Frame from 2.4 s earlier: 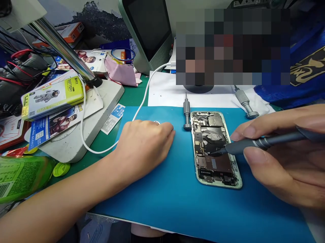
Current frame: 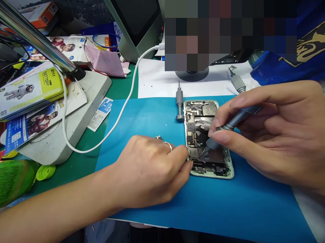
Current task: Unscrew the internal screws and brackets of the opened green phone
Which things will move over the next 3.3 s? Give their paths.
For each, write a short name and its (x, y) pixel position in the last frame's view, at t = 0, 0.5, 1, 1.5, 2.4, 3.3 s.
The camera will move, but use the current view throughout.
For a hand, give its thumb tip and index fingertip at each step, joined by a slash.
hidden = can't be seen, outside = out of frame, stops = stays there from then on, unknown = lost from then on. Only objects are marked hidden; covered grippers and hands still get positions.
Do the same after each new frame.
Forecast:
gray precision screwdriver: (231, 124) (229, 122) (230, 125) (232, 125) (244, 122) (259, 109)
left hand: (188, 158)/(181, 153) (189, 160)/(181, 156) (187, 160)/(180, 155) (184, 157)/(184, 152) (192, 155)/(192, 154) (156, 113)/(153, 114)
right hand: (212, 128)/(232, 112) (209, 129)/(230, 112) (211, 130)/(233, 113) (208, 128)/(234, 110) (213, 126)/(245, 110) (218, 114)/(256, 97)

